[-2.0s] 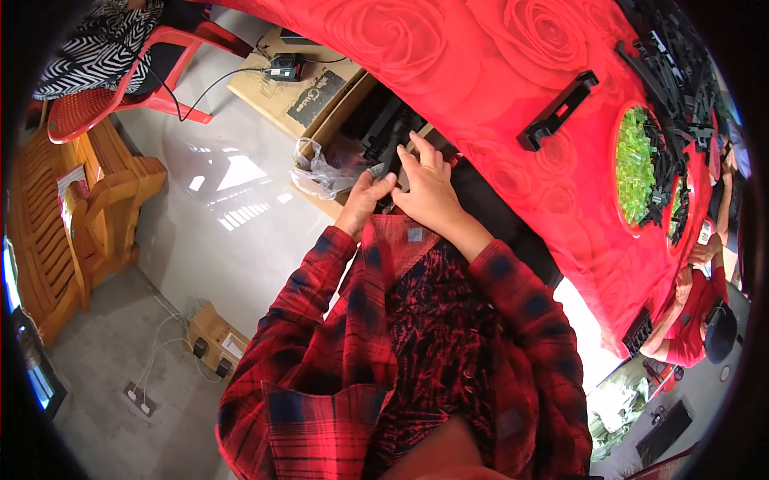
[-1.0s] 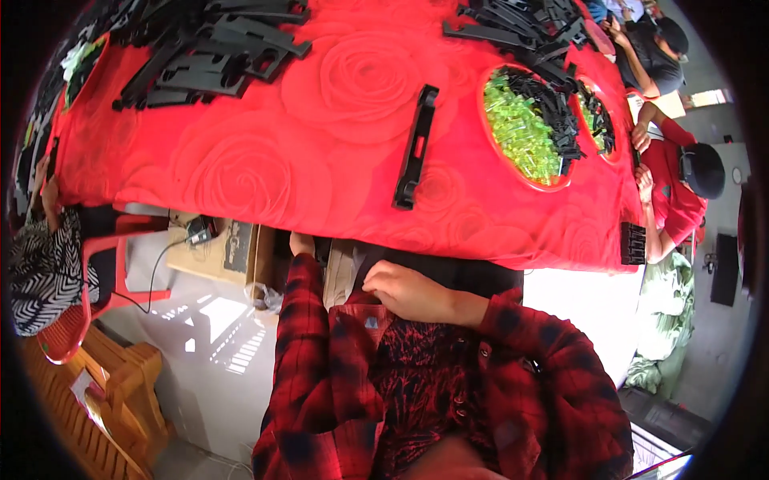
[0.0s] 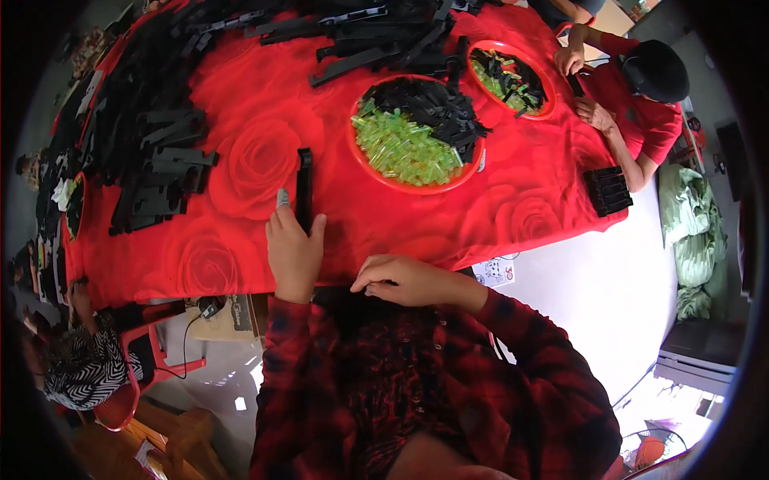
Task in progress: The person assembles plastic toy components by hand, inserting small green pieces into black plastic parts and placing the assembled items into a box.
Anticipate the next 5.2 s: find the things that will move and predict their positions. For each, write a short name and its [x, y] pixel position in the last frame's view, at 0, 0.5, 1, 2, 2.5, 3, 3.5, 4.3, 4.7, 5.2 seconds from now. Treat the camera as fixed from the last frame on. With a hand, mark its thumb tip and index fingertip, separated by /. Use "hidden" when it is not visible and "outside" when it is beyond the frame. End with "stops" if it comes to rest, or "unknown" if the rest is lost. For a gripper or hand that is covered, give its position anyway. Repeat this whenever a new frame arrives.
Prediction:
long black plastic frame: [304, 202] [330, 210] [347, 195] [358, 196] [360, 195] [372, 198] stops
small translucent green piece: hidden hidden hidden hidden hidden [417, 151] [373, 189] [369, 203] stops
left hand: [315, 219]/[282, 197] [326, 215]/[327, 201] [333, 196]/[357, 201] [343, 201]/[362, 186] [344, 198]/[364, 182] [357, 204]/[377, 192] stops
right hand: [373, 291]/[357, 290] [405, 241]/[387, 235] [434, 179]/[429, 165] [430, 148]/[437, 141] [433, 146]/[438, 138] [425, 159]/[419, 146] [380, 182]/[375, 176] [375, 190]/[374, 188] [380, 200]/[373, 190] [380, 203]/[369, 188]

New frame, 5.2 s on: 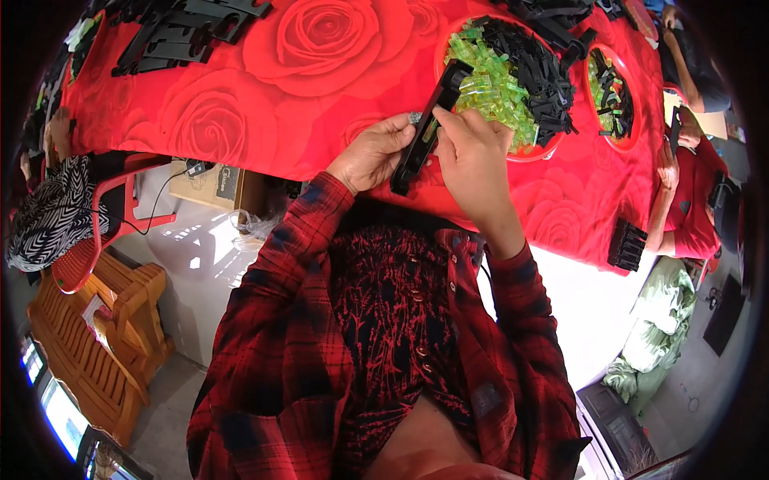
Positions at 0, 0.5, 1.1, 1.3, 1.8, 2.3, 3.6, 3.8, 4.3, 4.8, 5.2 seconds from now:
long black plastic frame: [430, 126] [429, 128] [437, 129] [435, 130] [431, 128] [432, 127] [427, 132] [427, 130] [436, 133] [444, 136] [438, 141]
left hand: [410, 127]/[431, 118] [416, 130]/[431, 121] [430, 135]/[436, 128] [430, 136]/[437, 125] [420, 127]/[433, 119] [419, 125]/[434, 120] [431, 132]/[432, 128] [428, 133]/[429, 133] [438, 142]/[435, 141] [436, 151]/[436, 141] [437, 154]/[431, 147]
right hand: [442, 136]/[438, 115] [442, 141]/[437, 118] [457, 130]/[458, 118] [450, 129]/[452, 118] [442, 120]/[443, 118] [442, 121]/[442, 119] [443, 146]/[432, 124] [444, 145]/[431, 126] [463, 121]/[459, 103] [468, 122]/[462, 113] [464, 128]/[457, 117]

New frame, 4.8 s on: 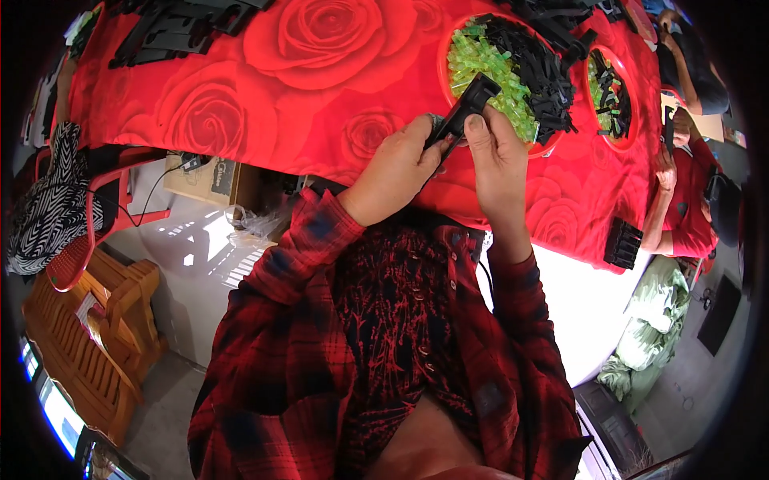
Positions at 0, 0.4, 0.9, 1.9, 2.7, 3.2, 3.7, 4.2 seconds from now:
long black plastic frame: [447, 132] [440, 137] [443, 138] [431, 140] [421, 96] [415, 96] [413, 106] [421, 117]
small translucent green piece: hidden hidden hidden hidden [427, 101] [415, 99] [412, 106] [418, 117]
left hand: [439, 147]/[438, 137] [440, 150]/[433, 143] [443, 142]/[429, 141] [434, 146]/[428, 133] [387, 87]/[393, 82] [391, 88]/[423, 84] [382, 86]/[423, 99] [394, 98]/[430, 110]
right hand: [472, 118]/[466, 110] [468, 124]/[460, 114] [468, 125]/[461, 122] [488, 125]/[484, 114] [502, 133]/[488, 122] [426, 162]/[429, 147] [430, 168]/[430, 150] [446, 150]/[450, 118]

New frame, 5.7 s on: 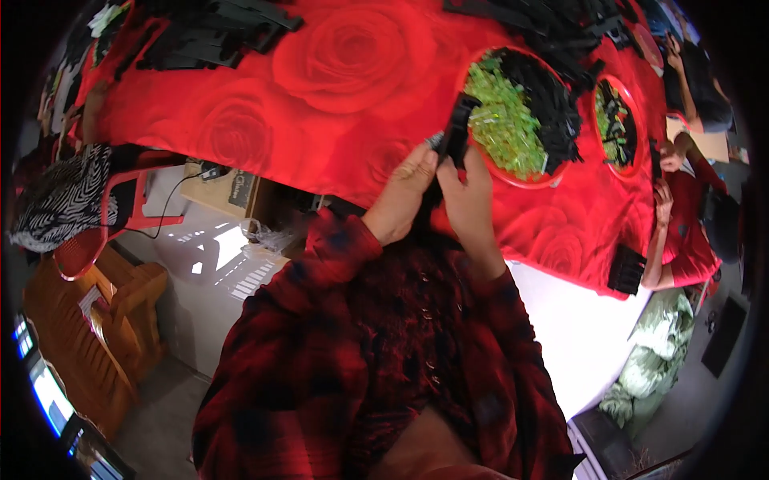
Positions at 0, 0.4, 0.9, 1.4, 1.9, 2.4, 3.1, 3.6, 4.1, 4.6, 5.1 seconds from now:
long black plastic frame: [445, 156] [456, 160] [425, 203] [456, 148] [430, 162] [433, 164] [434, 174] [432, 160] [426, 160] [446, 152] [460, 160]
left hand: [430, 151]/[448, 138] [446, 148]/[463, 146] [443, 177]/[444, 191] [418, 116]/[456, 114] [401, 120]/[443, 140] [405, 126]/[442, 133] [418, 142]/[446, 147] [407, 124]/[441, 136] [402, 121]/[439, 136] [430, 120]/[461, 126] [469, 157]/[459, 143]
right hand: [441, 157]/[446, 156] [455, 163]/[457, 151] [461, 212]/[468, 180] [470, 186]/[485, 176] [445, 176]/[457, 158] [440, 171]/[444, 161] [435, 185]/[441, 177] [436, 175]/[447, 174] [436, 173]/[441, 169] [448, 165]/[449, 159] [460, 172]/[462, 168]

